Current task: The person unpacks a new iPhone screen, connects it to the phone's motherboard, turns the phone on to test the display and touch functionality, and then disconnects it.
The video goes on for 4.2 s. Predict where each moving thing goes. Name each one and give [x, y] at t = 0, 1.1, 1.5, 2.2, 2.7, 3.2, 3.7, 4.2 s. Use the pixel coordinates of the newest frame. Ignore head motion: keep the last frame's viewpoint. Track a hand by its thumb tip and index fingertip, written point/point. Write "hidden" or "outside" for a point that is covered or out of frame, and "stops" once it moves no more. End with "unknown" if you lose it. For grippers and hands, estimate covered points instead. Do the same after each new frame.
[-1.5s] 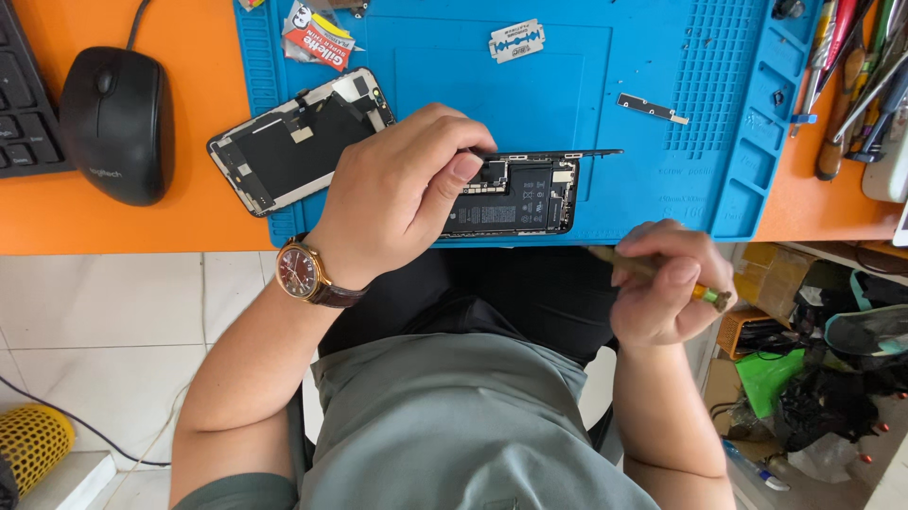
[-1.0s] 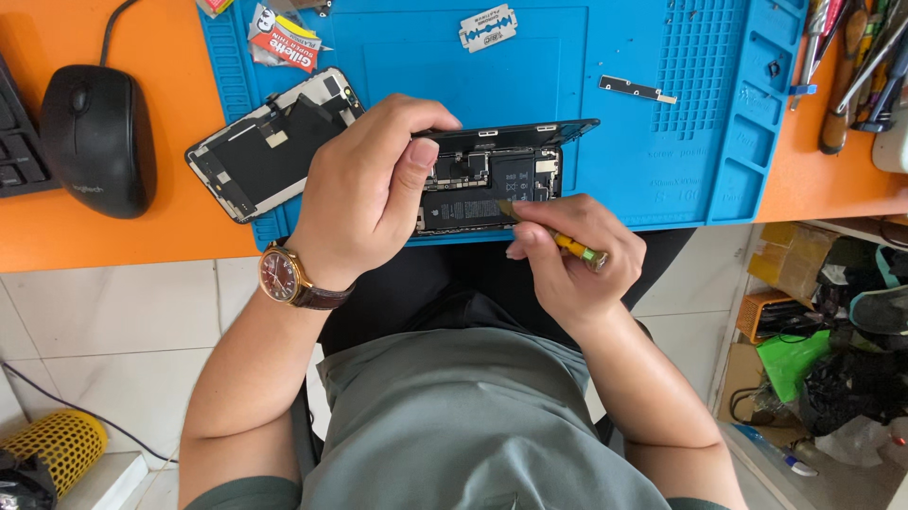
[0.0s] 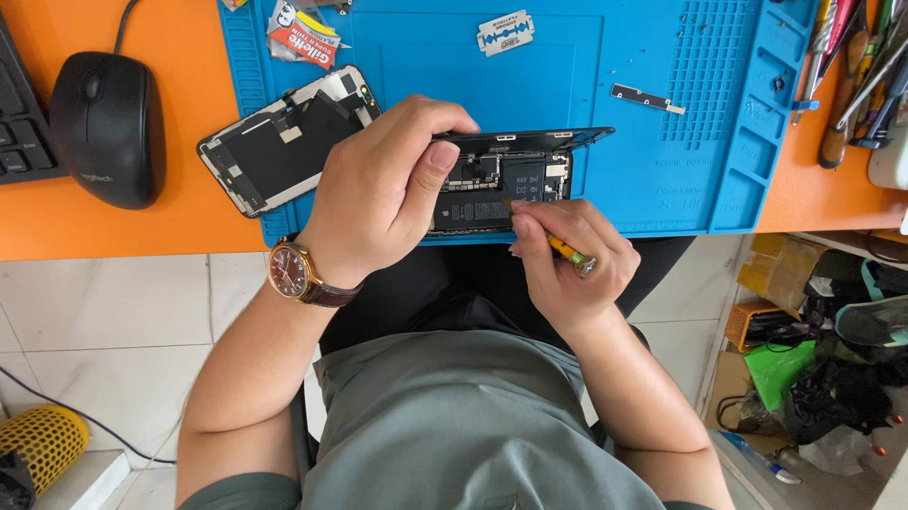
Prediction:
black iPhone with stickered screen film: [490, 187] [484, 197] [483, 198] [471, 200] [485, 204] [480, 199] [482, 203] [484, 195]
yellow and brass precision screwdriver: [555, 241] [864, 98] [846, 95] [826, 88] stops
left hand: [449, 155]/[470, 135] [476, 244]/[476, 184] [476, 246]/[467, 189] [444, 252]/[428, 173] [459, 252]/[447, 180] [465, 251]/[450, 187] [472, 245]/[442, 210] [467, 241]/[428, 229]
right hand: [526, 222]/[523, 218] [875, 82]/[894, 59] [854, 81]/[869, 54] unknown

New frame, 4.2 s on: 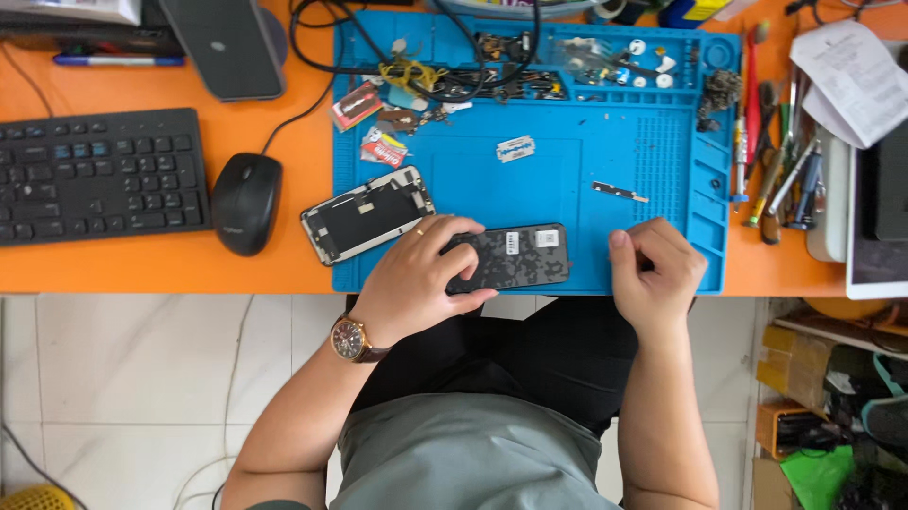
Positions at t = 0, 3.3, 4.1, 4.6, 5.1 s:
black iPhone with stickered screen film: [505, 258] [523, 224] stops
left hand: [490, 295]/[460, 281] [489, 270]/[524, 178] [410, 268]/[389, 218] [412, 280]/[391, 221] [470, 267]/[467, 210]

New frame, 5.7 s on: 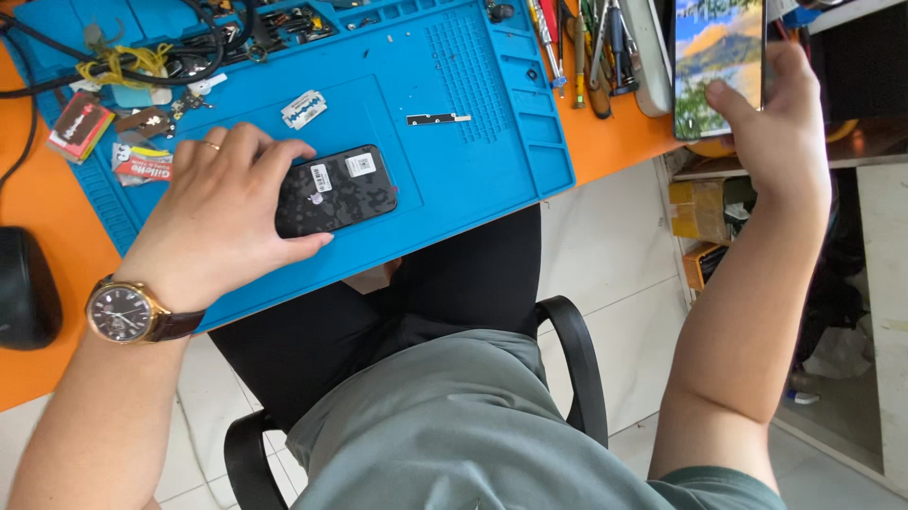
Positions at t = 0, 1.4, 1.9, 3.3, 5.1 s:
black iPhone with stickered screen film: [318, 195] [146, 216] stops
blue iPhone: [718, 60] [355, 258] [368, 251] [326, 228] hidden
left hand: [326, 249]/[305, 160] [358, 262]/[352, 220] [363, 287]/[338, 249] [362, 253]/[348, 221] [345, 235]/[344, 227]
right hand: [716, 93]/[740, 75] [349, 288]/[334, 248] [638, 96]/[628, 66] [718, 83]/[704, 85] unknown

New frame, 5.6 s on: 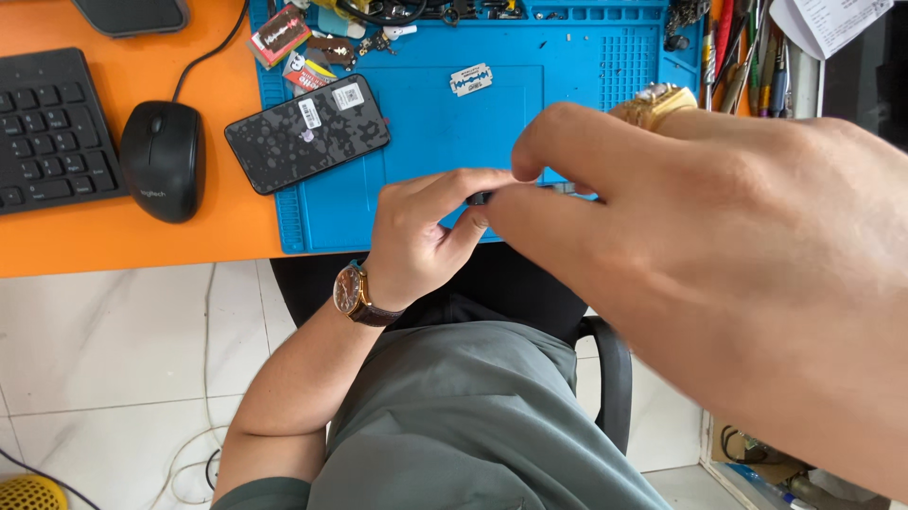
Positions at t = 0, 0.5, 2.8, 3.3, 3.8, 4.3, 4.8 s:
blue iPhone: [518, 195] [523, 198] [520, 211] [519, 215] [525, 208] [525, 224] [553, 233]
brass precision screwdriver with green band: hidden hidden hidden hidden [637, 187] [593, 283] [616, 346]
left hand: [508, 211]/[513, 190] [518, 217]/[522, 192] [488, 215]/[520, 206] [503, 225]/[512, 207] [503, 218]/[525, 203] [515, 242]/[527, 224] [523, 249]/[560, 250]

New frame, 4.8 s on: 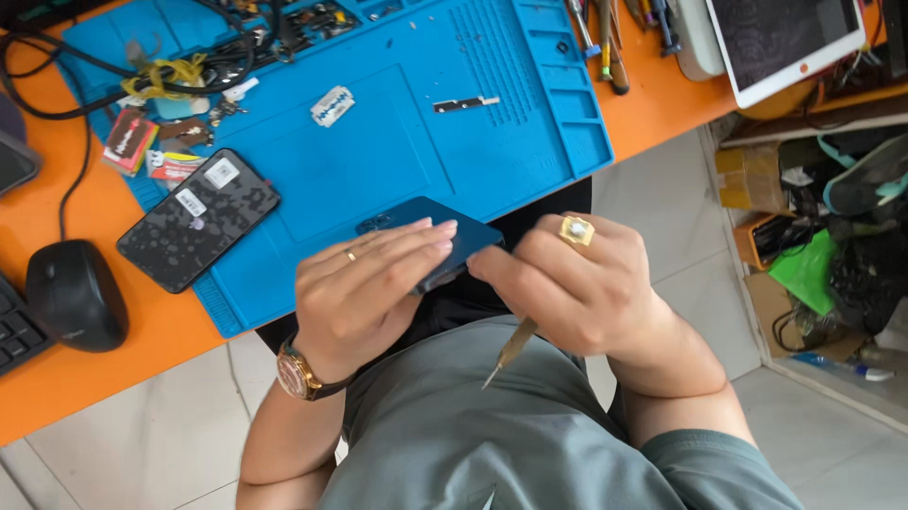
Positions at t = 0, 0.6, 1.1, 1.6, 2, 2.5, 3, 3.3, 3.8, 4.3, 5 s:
blue iPhone: [433, 241] [419, 236] [354, 223] [345, 222] [360, 230] [382, 232] [353, 246] [353, 244] [327, 230] [394, 218] [359, 156]
brass precision screwdriver with green band: [524, 334] [474, 279] [405, 57] [444, 25] [531, 256] [524, 248] [432, 48] [387, 29] outside [623, 9] [623, 9]
left hand: [416, 264]/[454, 251] [385, 240]/[399, 242] [333, 247]/[342, 226] [332, 247]/[330, 227] [383, 239]/[387, 228] [407, 240]/[407, 242] [390, 262]/[394, 251] [373, 262]/[383, 252] [332, 243]/[315, 238] [355, 235]/[367, 217] [332, 224]/[310, 179]
right hand: [492, 270]/[482, 261] [455, 219]/[456, 225] [395, 37]/[398, 35] [389, 47]/[392, 54] [437, 243]/[432, 225] [497, 221]/[491, 222] [438, 46]/[419, 25] [385, 29]/[376, 26] [656, 0]/outside [531, 99]/[506, 91] [396, 168]/[419, 122]

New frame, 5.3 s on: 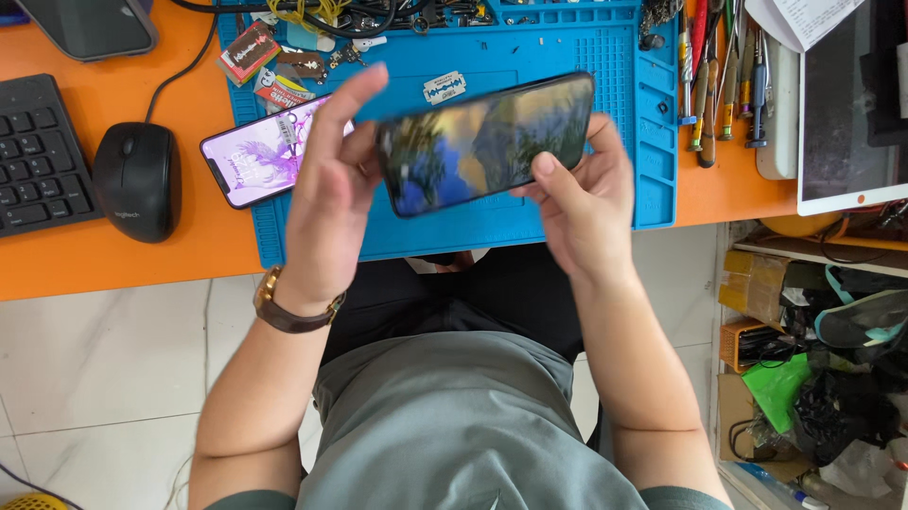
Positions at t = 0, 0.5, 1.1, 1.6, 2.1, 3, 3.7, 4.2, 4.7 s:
blue iPhone: [485, 144] [442, 120] [452, 142] [453, 148] [457, 150] [527, 146] [483, 122] [486, 124] [457, 119]
left hand: [329, 177]/[374, 88] [362, 113]/[508, 129] [375, 118]/[495, 126] [399, 131]/[394, 96] [409, 147]/[403, 105] [480, 161]/[508, 103] [435, 119]/[466, 78] [412, 104]/[479, 68] [372, 104]/[443, 53]
right hand: [542, 167]/[563, 146] [483, 196]/[465, 146] [483, 211]/[471, 211] [482, 197]/[505, 233] [471, 199]/[496, 229] [563, 193]/[539, 143] [493, 219]/[504, 115] [513, 191]/[538, 86] [833, 24]/[823, 40]

